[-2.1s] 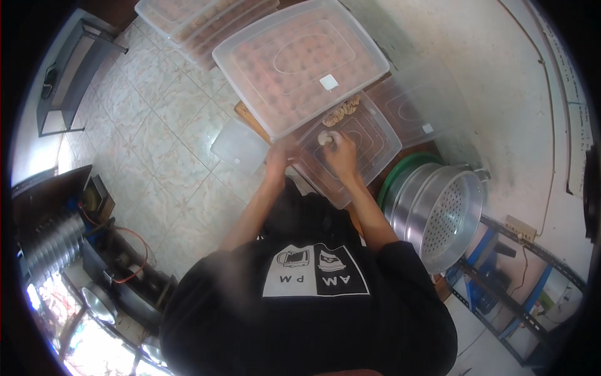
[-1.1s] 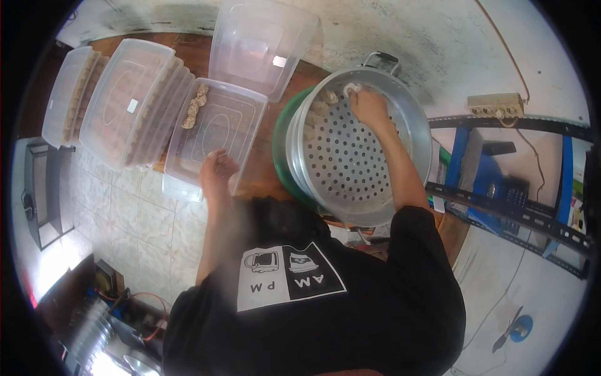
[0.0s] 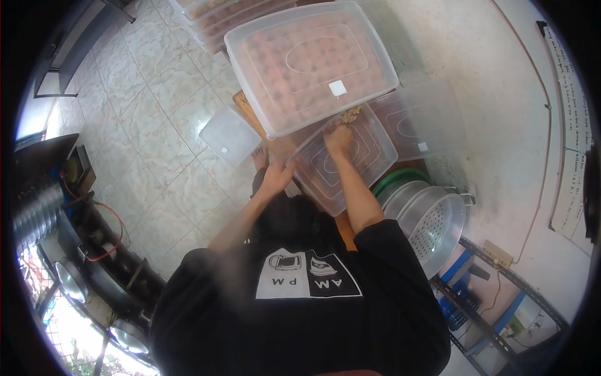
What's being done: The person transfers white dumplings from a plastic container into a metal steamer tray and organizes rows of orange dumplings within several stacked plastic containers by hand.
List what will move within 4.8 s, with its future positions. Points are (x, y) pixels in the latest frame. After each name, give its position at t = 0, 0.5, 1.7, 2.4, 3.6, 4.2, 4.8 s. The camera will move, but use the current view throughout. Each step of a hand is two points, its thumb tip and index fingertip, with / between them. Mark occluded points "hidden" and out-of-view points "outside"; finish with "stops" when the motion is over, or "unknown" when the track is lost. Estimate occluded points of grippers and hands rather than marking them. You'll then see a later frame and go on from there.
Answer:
white dumpling: (333, 127) (346, 155) (457, 195) hidden (441, 196) stops
white dumpling: hidden hidden hidden (316, 150) (440, 192) hidden hidden
white dumpling: hidden hidden hidden hidden hidden (349, 113) (319, 146)
left hand: (298, 163)/(294, 154) (336, 134)/(349, 144) (315, 191)/(321, 193) (297, 135)/(308, 140) (324, 191)/(326, 188) (275, 146)/(284, 152) (316, 128)/(327, 134)
right hand: (325, 129)/(335, 125) (349, 165)/(358, 153) (447, 189)/(448, 194) (327, 156)/(329, 149) (440, 195)/(438, 200) (342, 117)/(351, 109) (331, 157)/(334, 145)

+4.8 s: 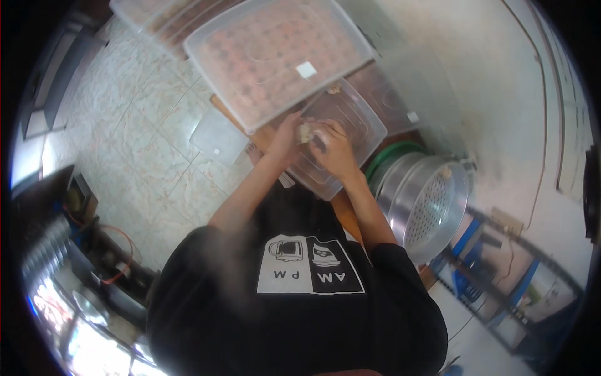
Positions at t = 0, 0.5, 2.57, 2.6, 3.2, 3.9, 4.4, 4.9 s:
clear plastic lid with white sticker: (399, 92) (399, 92) (399, 92) (399, 92) (399, 92) (399, 92) (410, 86) (330, 138)
white dumpling: (305, 133) (393, 168) hidden hidden (442, 171) stops
white dumpling: (334, 88) (334, 88) (339, 144) (345, 146) (448, 189) (444, 181) hidden hidden
left hand: (296, 114)/(309, 119) (412, 186)/(421, 179) (332, 124)/(346, 131) (341, 126)/(356, 134) (429, 193)/(427, 180) (276, 199)/(281, 195) (268, 138)/(267, 135) (259, 146)/(270, 157)
right hand: (315, 141)/(316, 129) (415, 186)/(397, 193) (359, 150)/(359, 149) (372, 155)/(372, 155) (460, 196)/(451, 200) (449, 180)/(450, 186) (443, 108)/(443, 102) (330, 199)/(336, 198)

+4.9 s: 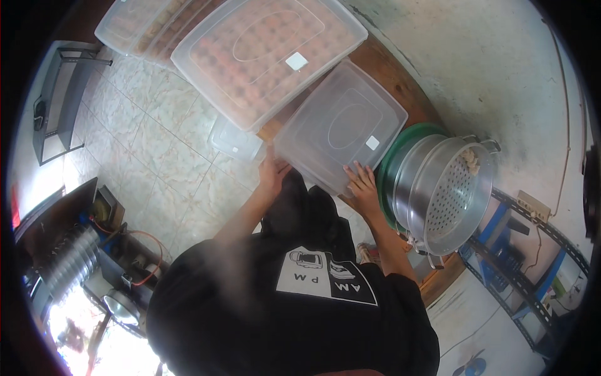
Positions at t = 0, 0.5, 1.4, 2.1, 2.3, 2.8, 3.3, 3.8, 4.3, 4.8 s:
clear plastic container: (340, 132) (336, 131) (231, 243) (232, 146) (231, 140) (235, 144) stops
clear plastic lid with white sticker: (342, 127) (334, 119) (221, 216) (233, 143) (230, 138) (235, 142) stops
stack of plastic containers of orange dumplings: (269, 58) (269, 58) (269, 58) (269, 58) (269, 58) (269, 58) (263, 49) (293, 86) (378, 133) (376, 127)
clear plastic lid with white sticker: (268, 51) (268, 51) (268, 51) (268, 51) (268, 51) (268, 51) (261, 38) (282, 80) (368, 124) (368, 118)
left hand: (269, 143)/(282, 152) (279, 141)/(277, 146) (186, 275)/(179, 269) (244, 170)/(244, 173) (246, 159)/(249, 160) (243, 179)/(246, 180) (191, 193)/(194, 188) (209, 113)/(210, 101) (317, 126)/(313, 106) (373, 48)/(374, 32)
right hand: (346, 190)/(352, 189) (342, 182)/(336, 176) (320, 219)/(319, 209) (244, 115)/(249, 88) (242, 116)/(241, 89) (254, 119)/(266, 87) (306, 78)/(284, 85) (330, 114)/(311, 118) (379, 203)/(377, 198) (394, 185)/(399, 182)

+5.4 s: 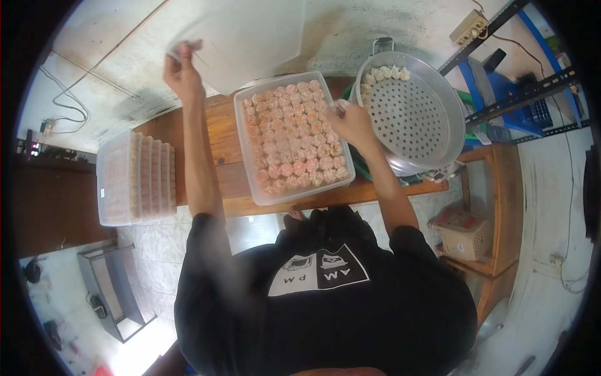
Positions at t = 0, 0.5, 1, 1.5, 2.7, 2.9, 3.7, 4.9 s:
clear plastic lid with white sticker: (239, 39) (264, 66) stops
orange dumpling: hidden hidden hidden hidden hidden hidden (315, 149) (414, 83)
left hand: (186, 45)/(187, 42) (238, 108)/(232, 109) (255, 174)/(252, 169) (257, 176)/(253, 172) (236, 194)/(237, 193) (242, 187)/(244, 189) (257, 180)/(253, 178) (238, 189)/(239, 193)
right hand: (328, 111)/(335, 112) (297, 93)/(305, 93) (297, 90)/(308, 80) (305, 153)/(301, 146) (410, 84)/(406, 72) (396, 82)/(394, 71) (309, 158)/(300, 153) (422, 89)/(418, 86)

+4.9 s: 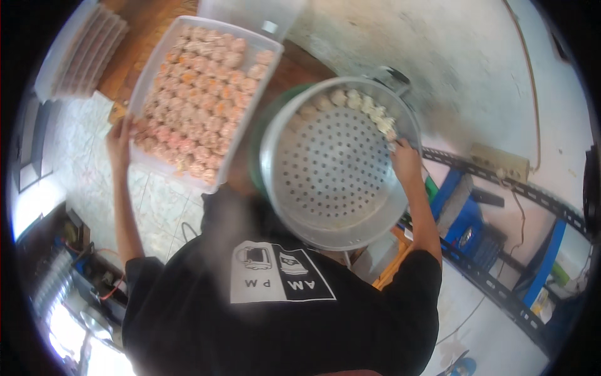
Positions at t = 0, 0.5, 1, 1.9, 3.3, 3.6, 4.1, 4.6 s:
orange dumpling: hidden (255, 68) (261, 67) (394, 151) (394, 146) stops
orange dumpling: hidden hidden hidden hidden hidden (234, 89) (265, 131) (369, 185)
left hand: (128, 117)/(133, 118) (143, 117)/(145, 116) (143, 119)/(142, 114) (140, 114)/(143, 113) (140, 114)/(142, 117) (147, 119)/(146, 116) (138, 119)/(139, 116) (128, 113)/(128, 112)
right hand: (393, 154)/(393, 147) (243, 79)/(261, 78) (243, 70)/(250, 72) (370, 160)/(377, 156) (240, 94)/(256, 85) (239, 98)/(251, 84) (273, 136)/(273, 122) (361, 187)/(366, 182)

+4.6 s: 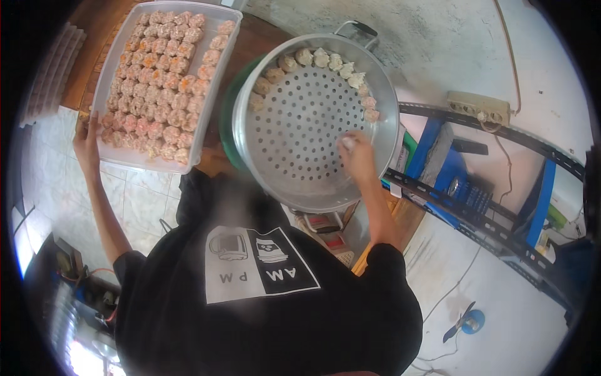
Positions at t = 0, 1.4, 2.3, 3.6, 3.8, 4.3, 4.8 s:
orange dumpling: (349, 142) hidden (372, 128) stops
orange dumpling: hidden (195, 76) (351, 145) hidden hidden (366, 143) (366, 143)
orange dumpling: hidden hidden hidden (175, 92) (121, 147) (321, 148) (363, 150)
left hand: (93, 114)/(94, 114) (114, 115)/(111, 112) (92, 115)/(96, 117) (110, 112)/(110, 112) (107, 114)/(109, 113) (97, 110)/(97, 112) (93, 102)/(92, 108)
right hand: (341, 146)/(345, 140) (206, 76)/(211, 73) (340, 150)/(347, 142) (189, 93)/(202, 93) (140, 153)/(140, 147) (319, 151)/(321, 149) (364, 153)/(361, 141)

